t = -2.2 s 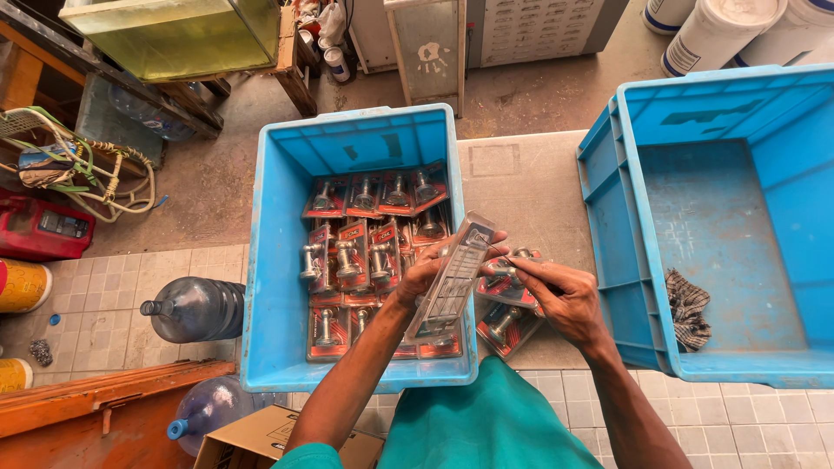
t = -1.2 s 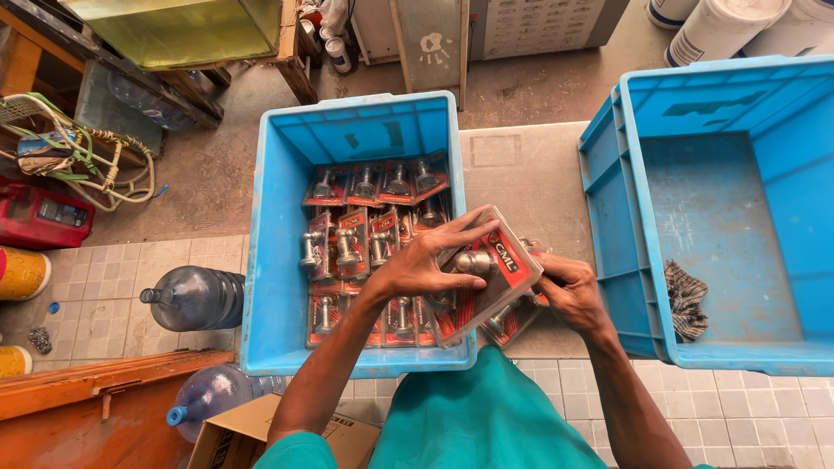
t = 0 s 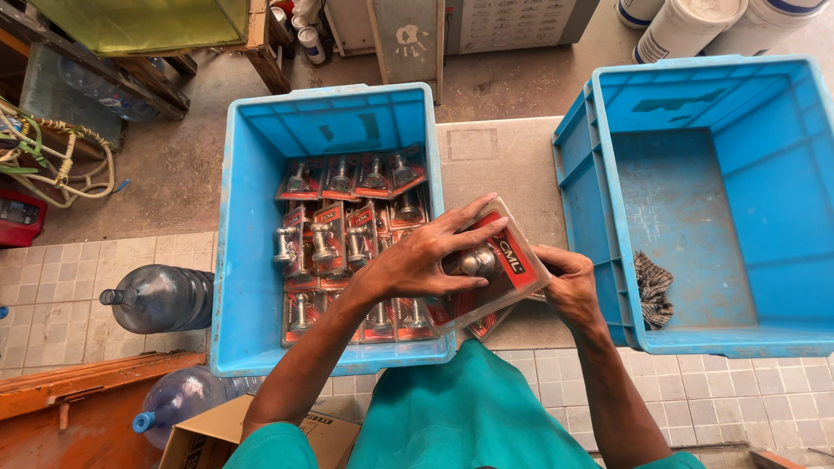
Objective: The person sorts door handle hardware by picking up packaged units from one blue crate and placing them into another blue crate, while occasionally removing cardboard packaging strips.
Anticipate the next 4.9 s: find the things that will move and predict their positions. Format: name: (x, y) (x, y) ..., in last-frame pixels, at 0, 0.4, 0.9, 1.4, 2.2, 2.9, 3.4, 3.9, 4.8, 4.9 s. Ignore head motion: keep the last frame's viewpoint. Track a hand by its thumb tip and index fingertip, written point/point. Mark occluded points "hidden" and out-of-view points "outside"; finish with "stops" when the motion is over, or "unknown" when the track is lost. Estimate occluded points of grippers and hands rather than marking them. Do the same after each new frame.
red CML door stopper blister pack: (480, 266) (479, 269) (477, 270) (480, 273) (477, 270) (478, 271) (480, 272) (480, 271) (465, 279) (461, 277)
left hand: (485, 286)/(507, 224) (484, 289)/(504, 226) (485, 289)/(503, 223) (486, 292)/(508, 228) (486, 287)/(501, 222) (487, 287)/(504, 224) (487, 289)/(502, 231) (486, 287)/(503, 233) (465, 273)/(483, 233) (465, 272)/(485, 231)

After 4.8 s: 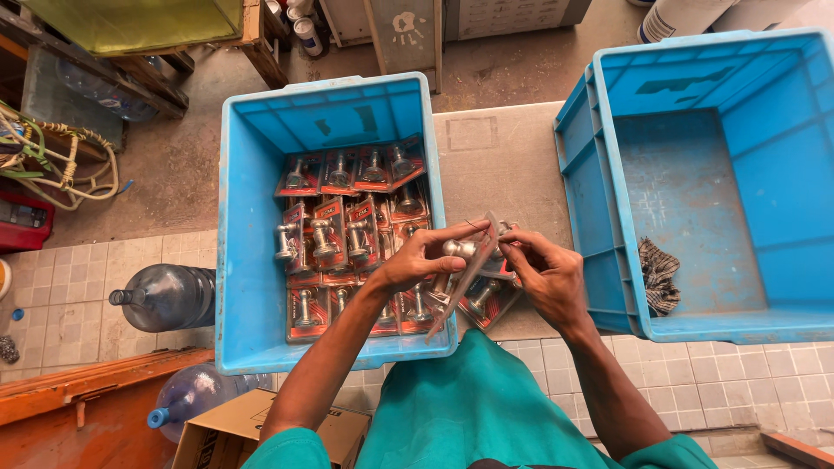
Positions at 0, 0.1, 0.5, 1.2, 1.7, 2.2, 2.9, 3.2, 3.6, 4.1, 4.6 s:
red CML door stopper blister pack: (464, 271) (460, 270) (461, 269) (460, 268) (476, 268) (493, 270) (499, 277) (500, 280) (500, 286) (499, 271) (504, 263)
left hand: (464, 266)/(481, 224) (463, 265)/(484, 222) (463, 263)/(480, 225) (461, 261)/(478, 221) (479, 271)/(489, 219) (497, 280)/(508, 224) (502, 288)/(515, 231) (503, 288)/(515, 233) (503, 292)/(516, 238) (506, 283)/(522, 234) (504, 275)/(524, 230)
right hand: (503, 245)/(498, 241) (501, 244)/(498, 239) (499, 239)/(493, 236) (504, 238)/(493, 237) (508, 238)/(503, 233) (521, 249)/(520, 240) (523, 263)/(524, 247) (525, 265)/(527, 247) (526, 268)/(526, 252) (531, 259)/(526, 249) (529, 255)/(524, 243)

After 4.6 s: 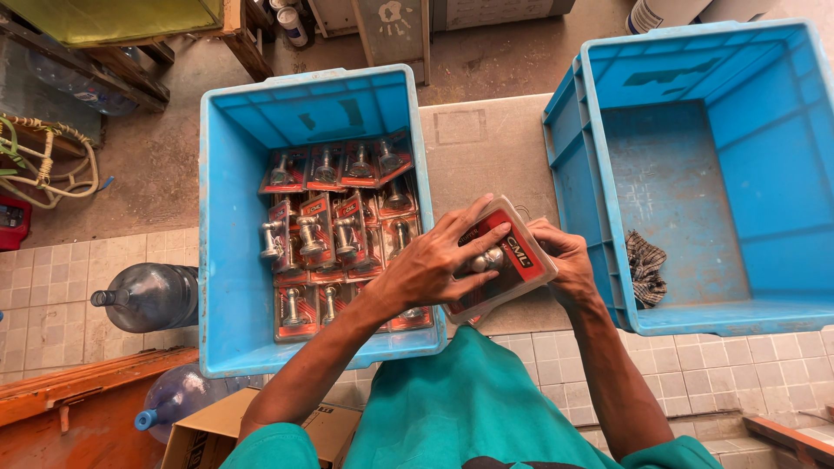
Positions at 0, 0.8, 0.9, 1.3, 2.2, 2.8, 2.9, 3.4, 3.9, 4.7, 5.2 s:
red CML door stopper blister pack: (491, 262) (495, 242) (499, 241) (483, 235) (469, 225) (469, 223) (469, 223) (465, 225) (460, 223) (455, 217) (456, 215)
left hand: (492, 274)/(511, 229) (521, 273)/(527, 218) (527, 299)/(530, 213) (487, 243)/(523, 223) (491, 244)/(511, 228) (491, 241)/(508, 227) (492, 240)/(508, 224) (491, 241)/(503, 226) (491, 243)/(498, 227) (484, 238)/(494, 226) (484, 237)/(494, 222)
right hand: (517, 253)/(512, 240) (523, 240)/(518, 226) (523, 238)/(520, 223) (526, 236)/(520, 230) (515, 238)/(510, 235) (513, 233)/(508, 229) (513, 232)/(508, 227) (509, 231)/(505, 228) (511, 230)/(506, 227) (507, 226)/(505, 227) (509, 238)/(511, 209)

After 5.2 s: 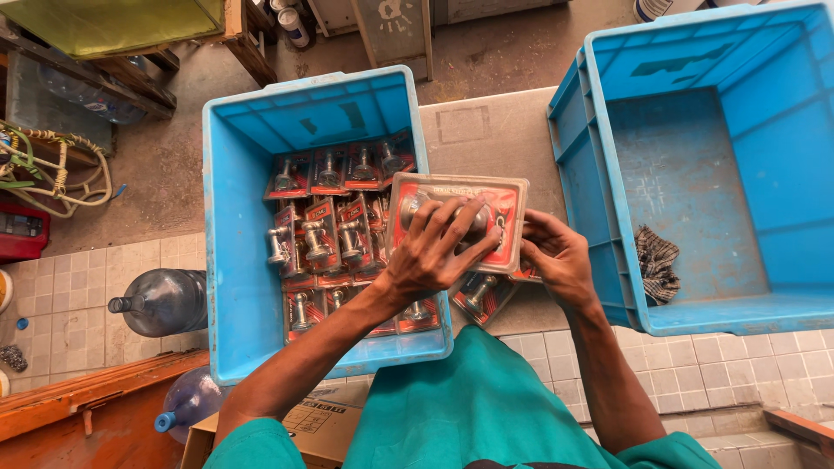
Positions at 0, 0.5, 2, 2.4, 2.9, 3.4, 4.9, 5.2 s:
red CML door stopper blister pack: (457, 221) (480, 228) (498, 239) (482, 225) (482, 237) stops
left hand: (487, 244)/(497, 228) (501, 254)/(523, 236) (521, 257)/(537, 243) (505, 242)/(522, 232) (493, 252)/(520, 246) (530, 247)/(531, 229) (568, 238)/(579, 227) (566, 249)/(578, 234)
right hand: (514, 241)/(515, 211) (517, 235)/(515, 232) (542, 238)/(541, 235) (564, 232)/(564, 218) (580, 223)/(588, 213) (592, 218)/(596, 213) (579, 217)/(582, 217) (573, 234)/(583, 231)

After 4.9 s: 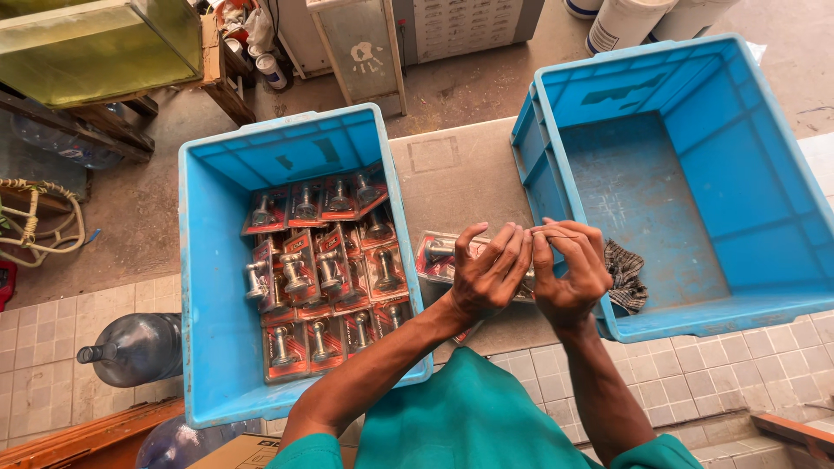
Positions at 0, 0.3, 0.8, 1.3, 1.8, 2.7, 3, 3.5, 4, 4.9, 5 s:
red CML door stopper blister pack: (331, 264) (331, 264) (331, 264) (331, 264) (331, 264) (331, 264) (331, 264) (354, 272) (349, 264) (457, 255) (469, 250)
thin metal pin tool: (532, 229) (529, 236) (532, 237) (531, 235) (531, 234) hidden hidden (356, 265) (373, 265) hidden hidden
left hand: (525, 250)/(534, 240) (524, 260)/(534, 246) (522, 259)/(538, 246) (529, 253)/(535, 243) (530, 251)/(536, 241) (345, 308)/(353, 288) (345, 271)/(341, 262) (368, 271)/(353, 252) (385, 265)/(338, 245) (461, 274)/(472, 220) (477, 268)/(483, 218)
right hand: (533, 230)/(536, 230) (530, 247)/(538, 243) (538, 249)/(545, 248) (535, 238)/(540, 232) (533, 233)/(538, 236) (425, 274)/(420, 276) (346, 274)/(340, 275) (358, 277)/(355, 277) (377, 278)/(373, 279) (472, 254)/(467, 241) (482, 250)/(477, 229)

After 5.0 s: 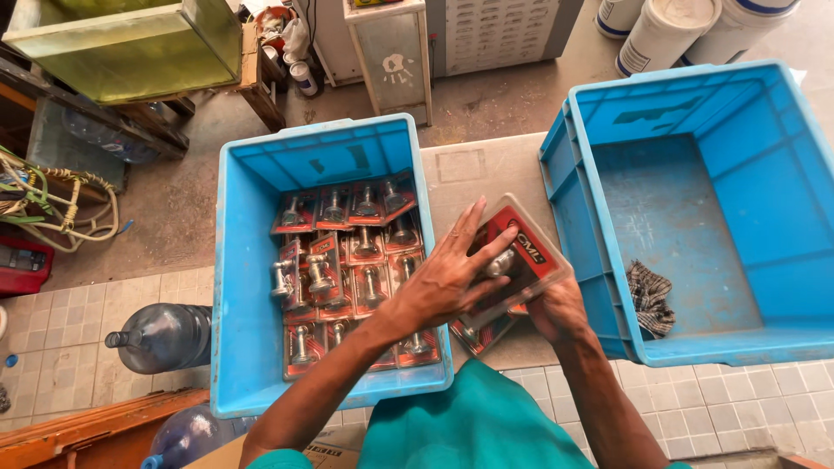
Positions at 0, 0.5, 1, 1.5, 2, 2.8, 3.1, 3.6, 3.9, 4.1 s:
red CML door stopper blister pack: (504, 263) (499, 253) (483, 257) (458, 258) (462, 256) (464, 246) (470, 251) (471, 254) (457, 260) (460, 262)
left hand: (507, 282)/(517, 232) (547, 317)/(528, 232) (498, 273)/(532, 254) (468, 271)/(499, 256) (473, 265)/(492, 251) (460, 268)/(473, 239) (462, 274)/(473, 243) (465, 277)/(471, 247) (467, 267)/(495, 253) (474, 273)/(502, 258)
right hand: (513, 263)/(509, 243) (518, 266)/(513, 235) (518, 256)/(516, 247) (513, 266)/(509, 259) (513, 266)/(508, 260) (513, 263)/(507, 260) (508, 259)/(501, 256) stops

